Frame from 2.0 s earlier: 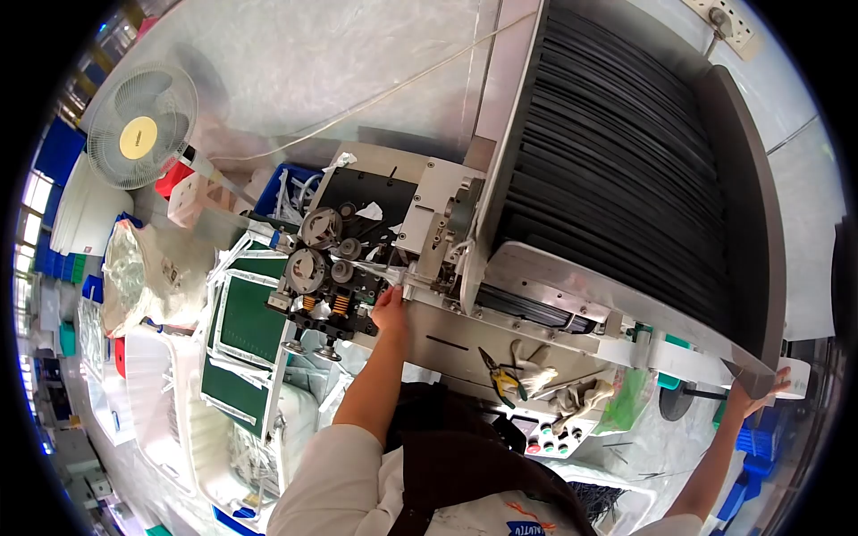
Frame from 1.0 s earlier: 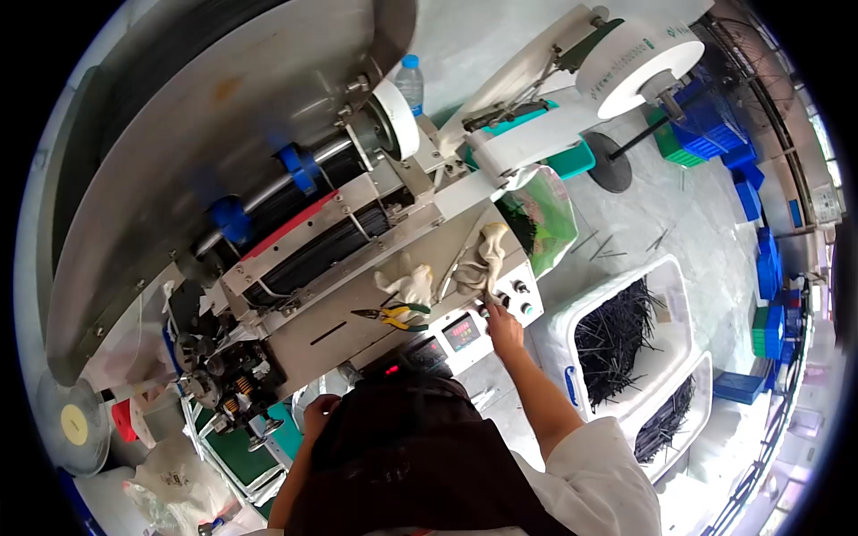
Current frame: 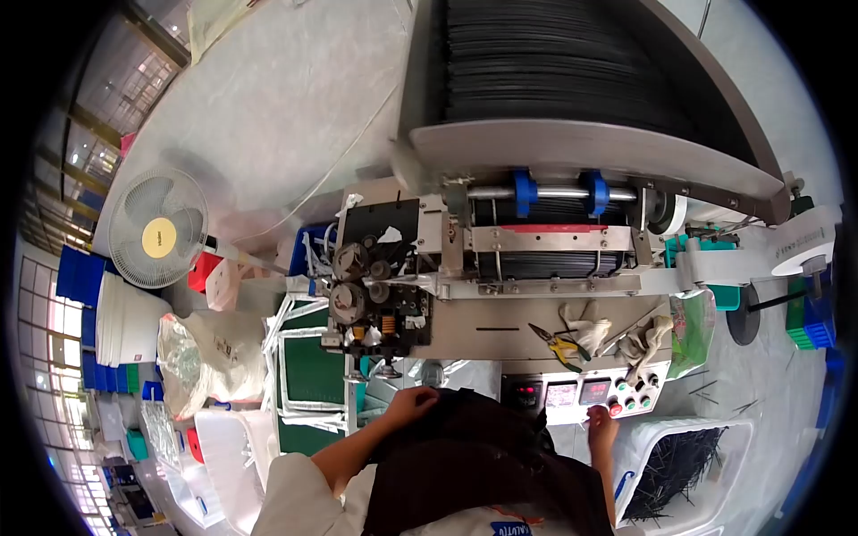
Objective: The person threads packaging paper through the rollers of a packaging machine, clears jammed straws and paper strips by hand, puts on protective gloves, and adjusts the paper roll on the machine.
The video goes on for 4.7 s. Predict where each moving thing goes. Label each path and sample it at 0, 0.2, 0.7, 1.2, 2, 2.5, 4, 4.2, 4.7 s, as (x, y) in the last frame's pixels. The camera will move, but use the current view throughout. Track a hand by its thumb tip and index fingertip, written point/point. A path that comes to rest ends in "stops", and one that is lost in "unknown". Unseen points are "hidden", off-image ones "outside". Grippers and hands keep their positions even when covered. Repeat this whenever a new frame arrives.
bunch of black straws: hidden hidden hidden hidden hidden hidden (435, 329) (496, 321) (420, 338)
left hand: (434, 401)/(434, 395) (391, 395)/(393, 391) (370, 396)/(372, 395) (372, 401)/(372, 398) (323, 386)/(326, 385) (320, 369)/(322, 369) (331, 318)/(334, 315) (349, 276)/(352, 273) (412, 276)/(413, 272)
right hand: (590, 409)/(592, 409) (535, 419)/(538, 420) (592, 389)/(615, 400) (590, 382)/(608, 389) (424, 282)/(428, 287) (437, 282)/(435, 286) (477, 291)/(472, 298) (539, 318)/(528, 319) (425, 287)/(421, 297)

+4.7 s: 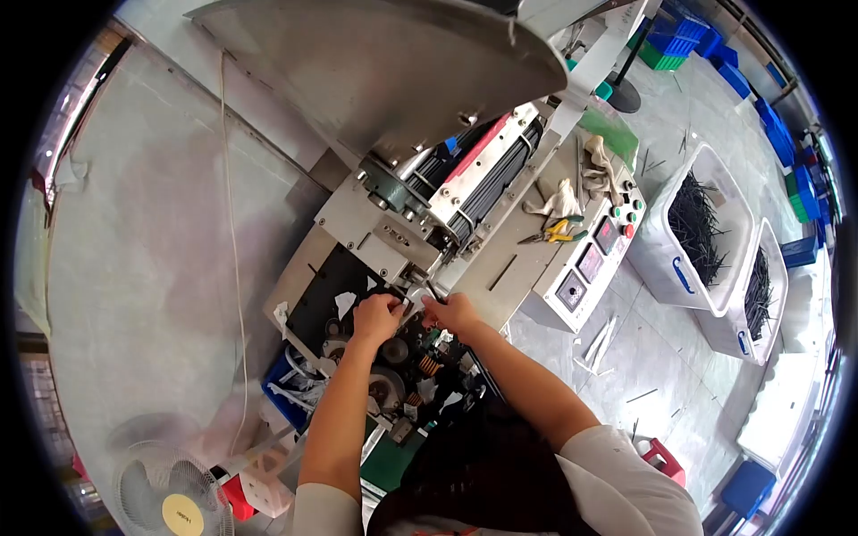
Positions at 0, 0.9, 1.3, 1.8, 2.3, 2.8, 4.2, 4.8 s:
bunch of black straws: (466, 343) (388, 356) (380, 366) (569, 346) hidden hidden hidden hidden
white packaging paper strip: (409, 306) (366, 356) (359, 366) (376, 349) (359, 358) (354, 388) outside outside
left hand: (403, 308)/(398, 306) (347, 369)/(340, 368) (353, 389)/(352, 393) (343, 403)/(340, 408) (343, 394)/(337, 396) (330, 415)/(328, 416) outside outside
right hand: (423, 304)/(429, 315) (380, 366)/(385, 378) (373, 376)/(381, 387) (574, 290)/(568, 294) (607, 235)/(620, 215) (607, 235)/(611, 222) (481, 404)/(474, 396) outside/(382, 533)

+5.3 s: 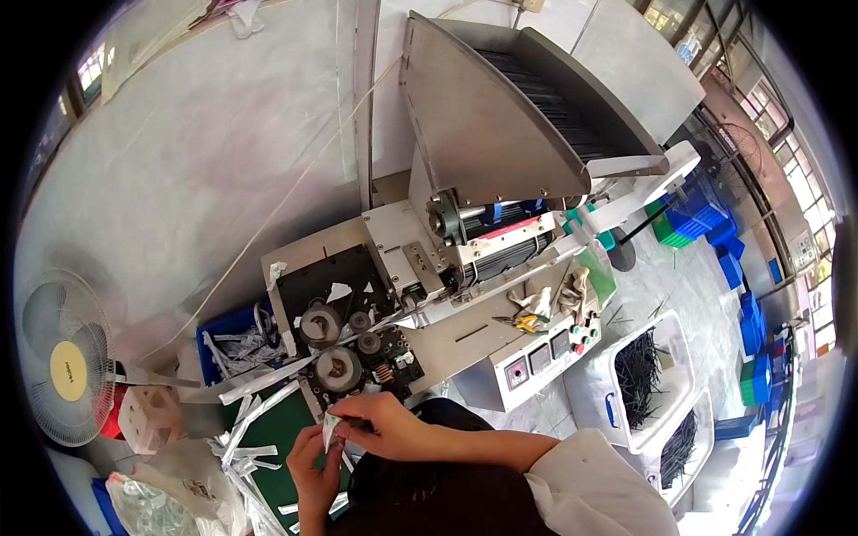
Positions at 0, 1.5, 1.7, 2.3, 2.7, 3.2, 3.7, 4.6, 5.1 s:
bunch of black straws: hidden (314, 484) (312, 492) (310, 487) (308, 490) (261, 454) (292, 461) (310, 460) (306, 397)
white packaging paper strip: (330, 427) (240, 532) hidden hidden hidden hidden hidden hidden hidden
white paper straw wrapper: hidden hidden outside (332, 513) (324, 523) (313, 460) (357, 475) hidden hidden
left hand: (338, 444)/(331, 431) (234, 523)/(230, 524) (150, 530)/outside (322, 513)/(324, 518) (310, 524)/(310, 523) (304, 486)/(313, 478) (355, 489)/(358, 477) outside (355, 461)/(360, 451)
right hand: (341, 428)/(333, 416) (316, 486)/(315, 480) (314, 493)/(313, 488) (321, 498)/(315, 490) (316, 498)/(312, 490) (274, 469)/(271, 459) (330, 490)/(332, 475) (287, 396)/(300, 415) (278, 413)/(276, 399)

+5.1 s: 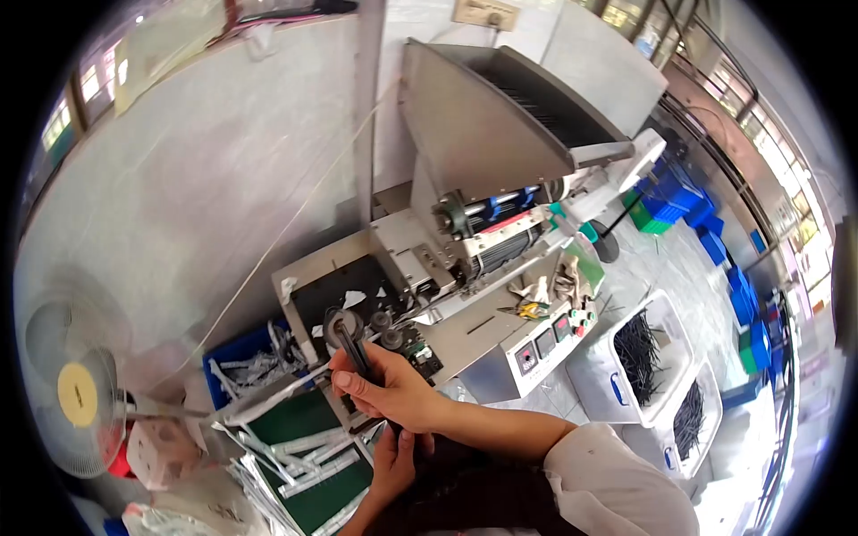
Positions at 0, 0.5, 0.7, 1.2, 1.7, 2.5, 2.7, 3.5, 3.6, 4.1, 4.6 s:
bunch of black straws: (362, 367) (521, 366) (576, 352) (606, 102) hidden hidden hidden hidden hidden hidden hidden
white work glove: (532, 291) (532, 291) (532, 291) (532, 291) (532, 291) (528, 287) (549, 277) (575, 294) (571, 295) (559, 310) (550, 318)
left hand: (410, 429)/(412, 421) (510, 409)/(515, 409) (557, 394)/(557, 393) (593, 109)/(581, 100) (570, 128)/(563, 115) (563, 346)/(561, 345) (585, 335)/(582, 335) (588, 302)/(582, 300) (587, 304)/(582, 303) (545, 311)/(552, 320) (539, 313)/(548, 310)
right hand: (344, 376)/(338, 367) (530, 314)/(517, 313) (595, 313)/(587, 315) (632, 333)/(621, 328) (640, 357)/(633, 353) (543, 289)/(543, 276) (564, 270)/(566, 265) (604, 303)/(603, 294) (601, 306)/(599, 298) (593, 326)/(593, 320) (582, 341)/(580, 332)

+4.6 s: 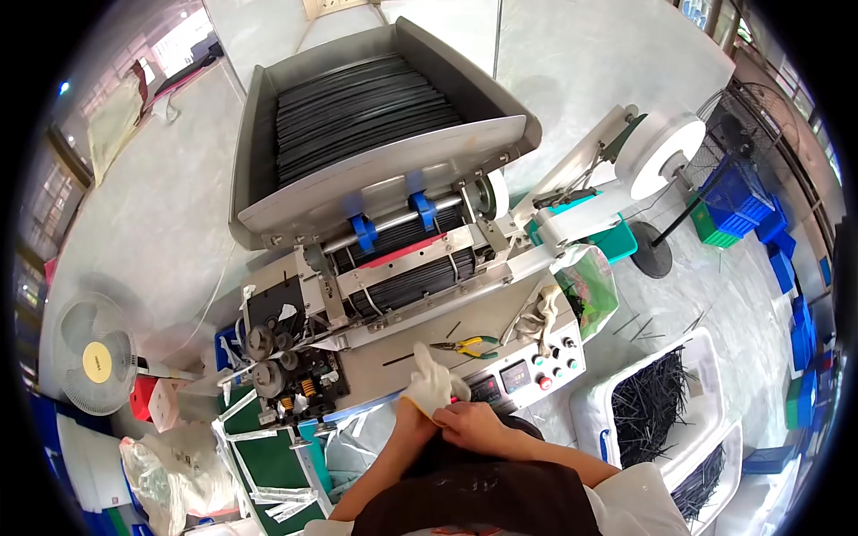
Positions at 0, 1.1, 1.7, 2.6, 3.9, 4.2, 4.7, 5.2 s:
white work glove: (432, 383) (429, 400) (448, 414) (424, 420) (462, 428) (477, 427) (502, 421) (522, 459)
soiled white work glove: (540, 318) (540, 318) (528, 326) (464, 388) (465, 382) (474, 378) (497, 362) (517, 415)
left hand: (412, 375)/(429, 374) (443, 369)/(455, 368) (476, 394)/(479, 389) (460, 399)/(453, 372) (499, 420)/(481, 428) (517, 417)/(495, 427) (541, 408)/(519, 419) (549, 466)/(536, 463)
right hand: (447, 430)/(445, 419) (466, 383)/(469, 377) (541, 334)/(537, 332) (472, 398)/(475, 379) (452, 387)/(436, 376) (456, 370)/(451, 370) (473, 362)/(471, 344) (501, 408)/(497, 388)

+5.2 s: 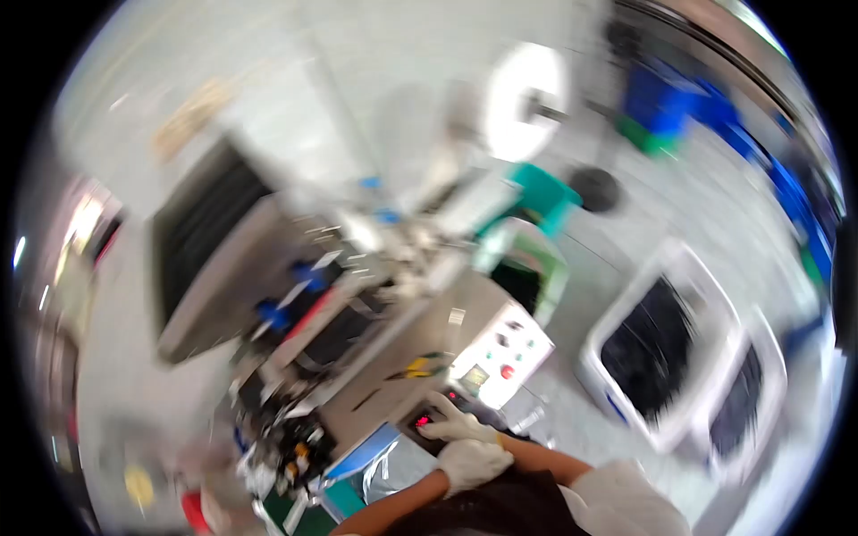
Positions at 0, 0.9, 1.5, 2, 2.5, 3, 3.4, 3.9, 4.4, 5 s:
white work glove: (472, 464) (597, 482) (653, 463) (598, 444) (521, 436) (593, 430) (557, 364) (484, 438) (423, 344) (423, 353)
soiled white work glove: (456, 423) (636, 485) (679, 462) (640, 438) (571, 426) (586, 392) (574, 328) (485, 454) (464, 362) (460, 363)
left hand: (504, 463)/(492, 463) (610, 474)/(620, 462) (681, 452)/(677, 447) (623, 422)/(618, 418) (504, 426)/(510, 427) (586, 395)/(602, 389) (560, 484)/(563, 472) (501, 424)/(488, 417) (457, 371)/(443, 352) (460, 372)/(440, 352)
right hand: (435, 422)/(428, 404) (633, 479)/(624, 449) (664, 445)/(645, 431) (625, 429)/(611, 413) (614, 436)/(597, 419) (579, 396)/(573, 394) (573, 321)/(578, 323) (508, 449)/(481, 420) (549, 125)/(553, 104) (520, 116)/(535, 85)

